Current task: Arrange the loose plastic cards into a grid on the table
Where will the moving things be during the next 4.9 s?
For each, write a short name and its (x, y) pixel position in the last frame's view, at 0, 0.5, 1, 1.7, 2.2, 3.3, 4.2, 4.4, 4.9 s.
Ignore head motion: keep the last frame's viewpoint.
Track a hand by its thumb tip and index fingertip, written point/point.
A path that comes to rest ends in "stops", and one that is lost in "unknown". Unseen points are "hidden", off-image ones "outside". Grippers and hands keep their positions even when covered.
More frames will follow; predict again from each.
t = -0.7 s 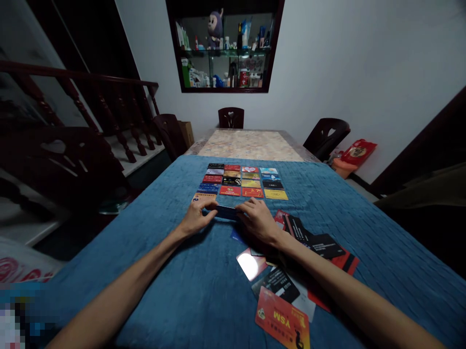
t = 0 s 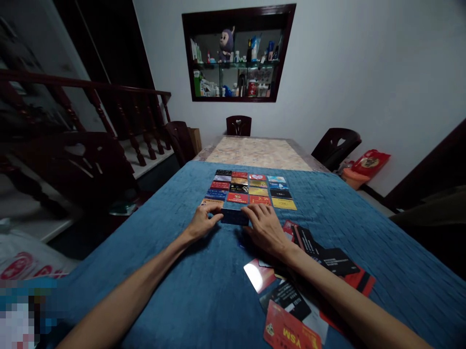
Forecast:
blue card with white lettering: (234, 217) (235, 212) (225, 201) (216, 191) stops
left hand: (221, 215)/(222, 217) (221, 217)/(226, 202) (216, 207)/(221, 193) (208, 196)/(213, 188) (210, 197)/(214, 191) (210, 196)/(212, 193) (232, 199)/(236, 195) (248, 210)/(254, 206) (288, 235)/(303, 230)
right hand: (245, 222)/(240, 210) (245, 220)/(240, 206) (234, 211)/(232, 195) (223, 198)/(224, 189) (222, 199)/(223, 192) (224, 197)/(225, 190) (280, 216)/(275, 211) (293, 221)/(287, 218) (310, 231)/(306, 230)

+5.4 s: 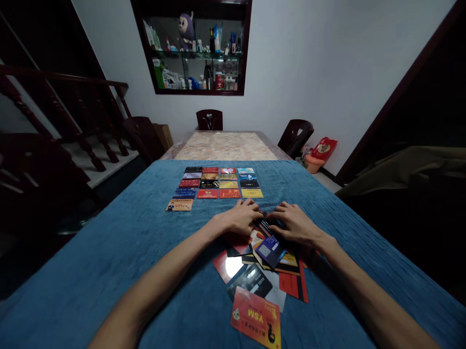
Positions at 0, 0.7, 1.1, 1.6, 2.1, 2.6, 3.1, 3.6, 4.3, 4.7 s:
black card with pale lettering: (265, 226) (263, 225) (264, 223) (262, 212) (263, 210) (258, 208) (259, 207) (262, 205) (241, 194) (214, 175)
left hand: (255, 227)/(262, 223) (257, 229)/(257, 225) (260, 227)/(255, 226) (255, 215)/(251, 221) (247, 212)/(256, 212) (244, 208)/(254, 204) (245, 208)/(256, 200) (249, 212)/(257, 197) (232, 206)/(240, 190) (205, 185)/(212, 172)
right hand: (269, 226)/(266, 221) (261, 235)/(262, 225) (267, 231)/(263, 225) (270, 219)/(263, 217) (272, 216)/(264, 208) (270, 217)/(265, 201) (271, 213)/(266, 201) (270, 213)/(267, 198) (252, 204)/(245, 189) (223, 184)/(219, 173)

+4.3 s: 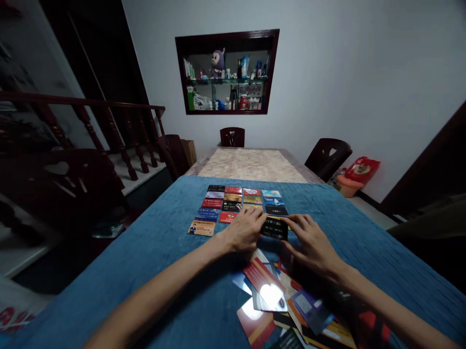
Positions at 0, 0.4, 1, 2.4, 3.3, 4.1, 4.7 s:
black card with pale lettering: (275, 228) (242, 201) (221, 183) (217, 188) hidden (220, 190) (220, 190)
left hand: (260, 237)/(270, 219) (230, 208)/(238, 195) (213, 188)/(218, 183) (209, 188)/(214, 184) (227, 201)/(232, 199) (251, 252)/(261, 249) (299, 306)/(306, 295)
right hand: (284, 238)/(276, 219) (249, 209)/(245, 195) (228, 190)/(226, 181) (225, 189)/(223, 187) (248, 201)/(246, 202) (295, 250)/(288, 251) (331, 299)/(315, 285)

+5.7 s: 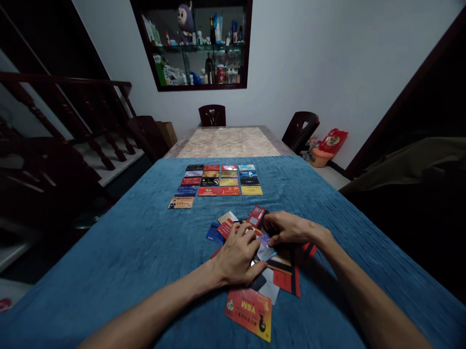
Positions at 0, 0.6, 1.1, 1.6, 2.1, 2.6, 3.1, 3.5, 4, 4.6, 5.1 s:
glossy purple-blue card: (265, 246) (265, 236) (255, 228) (247, 225) (239, 223) (233, 223) (229, 220) (217, 216) (205, 202) stops
left hand: (266, 265)/(261, 250) (254, 237)/(254, 240) (242, 223)/(246, 226) (233, 222)/(241, 217) (227, 221)/(234, 217) (220, 216)/(228, 213) (219, 221)/(225, 209) (211, 223)/(217, 209) (198, 207)/(204, 200) (198, 209)/(204, 204) (197, 208)/(204, 205)
right hand: (271, 245)/(269, 234) (261, 228)/(266, 231) (269, 228)/(263, 229) (261, 224)/(254, 221) (255, 229)/(244, 215) (247, 230)/(240, 211) (243, 227)/(237, 210) (230, 224)/(226, 207) (216, 209)/(215, 196) (214, 209)/(215, 201) (214, 209)/(214, 202)

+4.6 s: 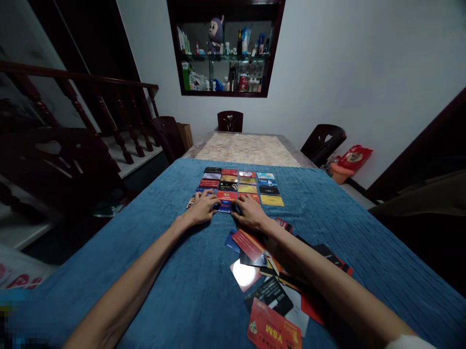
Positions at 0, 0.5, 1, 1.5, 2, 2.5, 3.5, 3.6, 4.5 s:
red card with gold lettering: (248, 244) (248, 244) (248, 244) (248, 244) (248, 244) (248, 244) (251, 246) (252, 246) (253, 234)
left hand: (215, 211)/(221, 207) (215, 211)/(221, 208) (218, 207)/(225, 203) (218, 206)/(224, 204) (219, 205)/(227, 201) (234, 217)/(243, 213) (242, 250)/(251, 243) (243, 250)/(252, 243) (237, 233)/(247, 230)
right hand: (232, 214)/(233, 205) (232, 213)/(231, 206) (237, 201)/(233, 199) (241, 203)/(234, 203) (245, 203)/(239, 200) (262, 224)/(255, 219) (253, 266)/(251, 246) (254, 264)/(251, 245) (265, 239)/(258, 236)

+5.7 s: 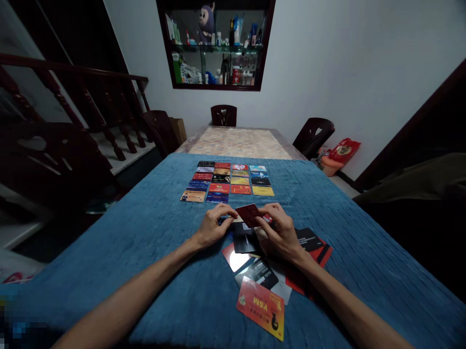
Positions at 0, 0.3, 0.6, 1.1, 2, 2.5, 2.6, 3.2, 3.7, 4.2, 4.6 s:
red card with gold lettering: (249, 215) (245, 219) (243, 220) (240, 217) (240, 213) (224, 199) (221, 196) (207, 177) (204, 174) (203, 178) (203, 178)
left hand: (232, 218)/(238, 219) (231, 217)/(237, 215) (235, 220)/(239, 218) (226, 213)/(229, 213) (224, 212)/(230, 201) (211, 207)/(218, 187) (209, 204)/(214, 184) (198, 182)/(202, 172) (195, 178)/(198, 174) (196, 180)/(199, 178) (197, 180)/(200, 178)
right hand: (258, 216)/(254, 216) (254, 218)/(249, 218) (249, 220)/(245, 219) (249, 222)/(245, 211) (250, 216)/(246, 204) (233, 206)/(230, 191) (229, 203)/(226, 188) (215, 182)/(214, 175) (209, 178)/(208, 175) (209, 181)/(209, 180) (210, 180)/(209, 180)

